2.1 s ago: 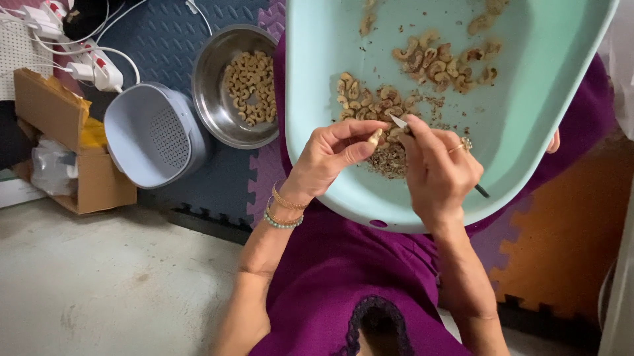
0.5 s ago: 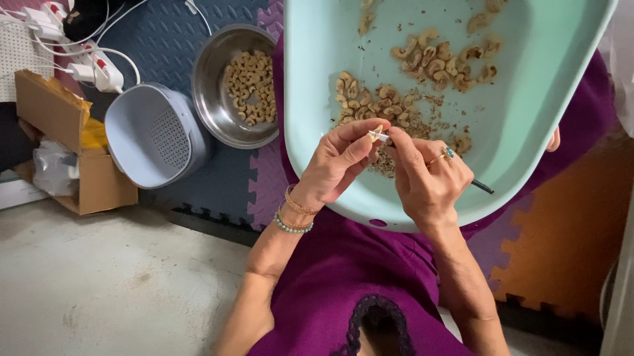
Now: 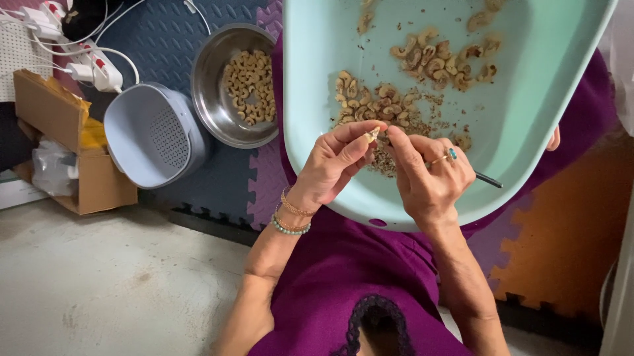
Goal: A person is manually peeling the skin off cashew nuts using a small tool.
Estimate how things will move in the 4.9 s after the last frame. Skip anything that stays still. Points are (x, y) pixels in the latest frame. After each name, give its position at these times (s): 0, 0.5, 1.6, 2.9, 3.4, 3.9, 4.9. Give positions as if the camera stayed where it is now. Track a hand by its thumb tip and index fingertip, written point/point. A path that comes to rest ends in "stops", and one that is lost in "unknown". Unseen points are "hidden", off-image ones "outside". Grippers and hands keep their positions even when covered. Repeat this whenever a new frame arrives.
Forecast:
small black-handled peeling knife: (385, 138) (392, 138) (398, 136) (493, 142) (415, 121) (408, 128) (402, 133)
curved cashew nut with skin patches: hidden hidden hidden hidden (405, 96) (407, 109) (396, 123)
left hand: (364, 138)/(377, 120) (360, 131)/(375, 123) (373, 139)/(380, 130) (443, 14)/(445, 7) (404, 118)/(417, 81) (395, 125)/(415, 95) (388, 142)/(401, 112)
right hand: (398, 140)/(391, 127) (400, 141)/(395, 129) (410, 139)/(402, 127) (505, 127)/(500, 112) (419, 124)/(412, 113) (418, 135)/(409, 124) (410, 138)/(405, 128)

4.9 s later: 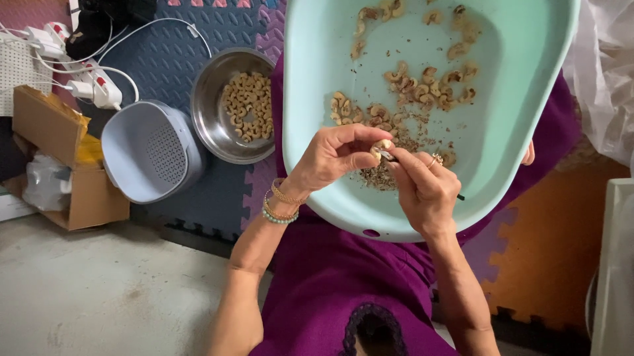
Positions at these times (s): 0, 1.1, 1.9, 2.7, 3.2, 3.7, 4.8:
curved cashew nut with skin patches: (382, 147) (381, 148) (382, 145) (388, 137) (384, 144) (378, 135) (382, 135)
left hand: (375, 165)/(386, 137) (375, 162)/(387, 136) (373, 155)/(388, 134) (382, 152)/(392, 125) (380, 156)/(390, 131) (369, 147)/(386, 121) (371, 148)/(385, 120)
right hand: (395, 161)/(390, 152) (402, 159)/(391, 151) (396, 153)/(384, 156) (400, 158)/(393, 151) (395, 157)/(390, 148) (403, 152)/(389, 146) (407, 151)/(395, 142)

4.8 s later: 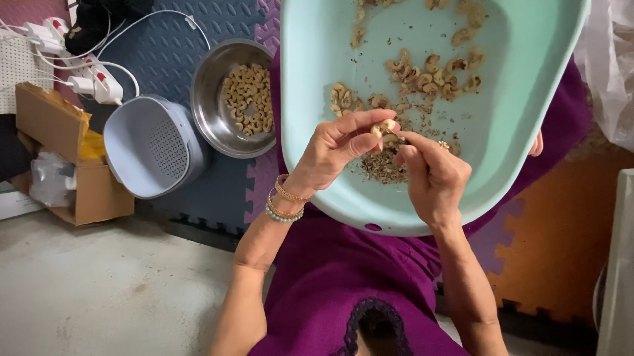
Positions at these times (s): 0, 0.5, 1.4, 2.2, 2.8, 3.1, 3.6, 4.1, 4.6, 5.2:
small black-handled peeling knife: (399, 139) (395, 141) (391, 143) (395, 143) (414, 143) (418, 153) (407, 151) (394, 150) stops
curved cashew nut with skin patches: (383, 128) (387, 132) (383, 131) (383, 133) (383, 129) (390, 142) (376, 141) (377, 144) (381, 144) (382, 144)
left hand: (373, 140)/(387, 112) (377, 141)/(393, 116) (378, 147)/(388, 117) (377, 147)/(382, 122) (376, 137)/(384, 112) (382, 145)/(388, 126) (373, 158)/(373, 129) (373, 161)/(370, 125) (379, 160)/(376, 126) (377, 158)/(376, 127)
right hand: (410, 144)/(398, 134) (403, 142)/(391, 138) (399, 148)/(390, 140) (400, 146)/(398, 136) (407, 147)/(406, 133) (395, 148)/(399, 141) (412, 154)/(403, 142) (400, 154)/(392, 144) (407, 155)/(400, 144) (399, 154)/(392, 145)

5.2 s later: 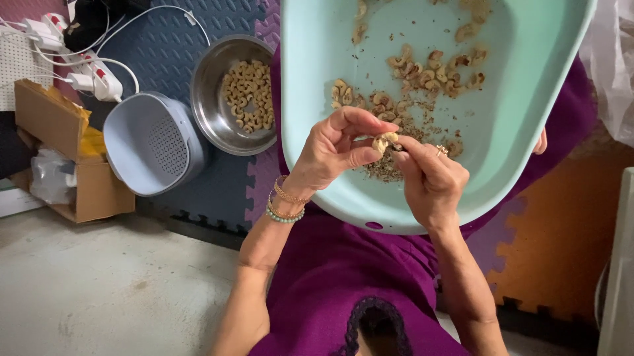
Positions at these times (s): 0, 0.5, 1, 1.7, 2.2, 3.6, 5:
curved cashew nut with skin patches: (384, 140) (386, 136) (384, 133) (387, 136) (382, 133) (375, 128) (380, 135)
left hand: (379, 155)/(378, 123) (376, 147)/(379, 122) (374, 149)/(379, 121) (383, 155)/(386, 121) (378, 150)/(380, 121) (370, 142)/(370, 118) (371, 142)/(376, 121)
right hand: (401, 150)/(394, 142) (399, 153)/(384, 153) (407, 144)/(398, 137) (407, 146)/(399, 136) (403, 150)/(395, 140) (398, 147)/(393, 137) (396, 142)/(387, 138)

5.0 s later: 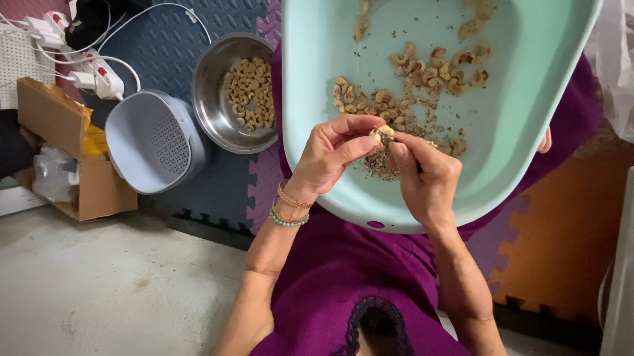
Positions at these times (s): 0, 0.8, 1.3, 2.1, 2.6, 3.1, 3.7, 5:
small black-handled peeling knife: (391, 142) (406, 145) (414, 144) (390, 148) (418, 153) (391, 152) stops
curved cashew nut with skin patches: (381, 133) (379, 131) (387, 140) (383, 139) (387, 145) (379, 140) (374, 142) (373, 141)
left hand: (372, 140)/(377, 120) (366, 138)/(377, 116) (377, 149)/(386, 129) (375, 152)/(389, 125) (382, 161)/(393, 131) (373, 150)/(382, 125) stops
right hand: (397, 141)/(388, 137) (413, 143)/(395, 151) (393, 139)/(395, 134) (398, 150)/(388, 140) (397, 143)/(401, 139) (401, 156)/(389, 149) (395, 155)/(390, 144) (396, 158)/(388, 150)

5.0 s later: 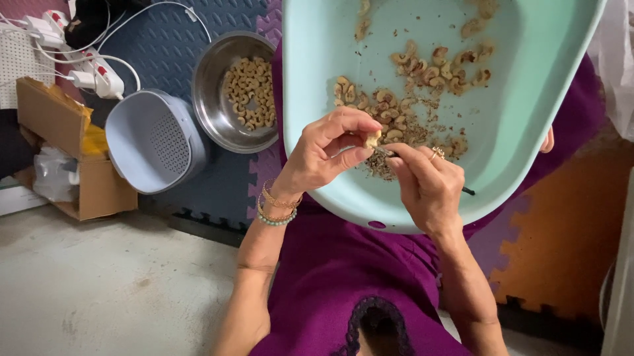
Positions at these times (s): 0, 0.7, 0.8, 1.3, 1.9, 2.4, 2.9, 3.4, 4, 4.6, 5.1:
small black-handled peeling knife: (387, 152) (389, 144) (396, 144) (393, 142) (387, 142) (384, 139) (387, 147) (390, 145) (393, 141) (422, 141) (422, 138)
curved cashew nut with skin patches: (372, 139) (375, 138) (377, 137) (375, 138) (373, 137) (373, 135) (372, 135) (376, 130) (381, 134) (389, 137) (388, 136)
left hand: (369, 151)/(378, 125) (366, 149)/(374, 126) (369, 148)/(378, 125) (371, 151)/(378, 127) (369, 148)/(377, 126) (369, 147)/(378, 124) (367, 146)/(375, 124) (370, 146)/(378, 118) (370, 142)/(380, 118) (383, 151)/(386, 128) (380, 150)/(383, 126)
right hand: (396, 156)/(389, 149) (399, 148)/(394, 133) (404, 148)/(397, 135) (404, 145)/(400, 138) (400, 145)/(394, 137) (394, 143)/(388, 135) (396, 147)/(390, 135) (396, 150)/(394, 138) (400, 142)/(399, 131) (400, 143)/(401, 134) (402, 144)/(404, 137)

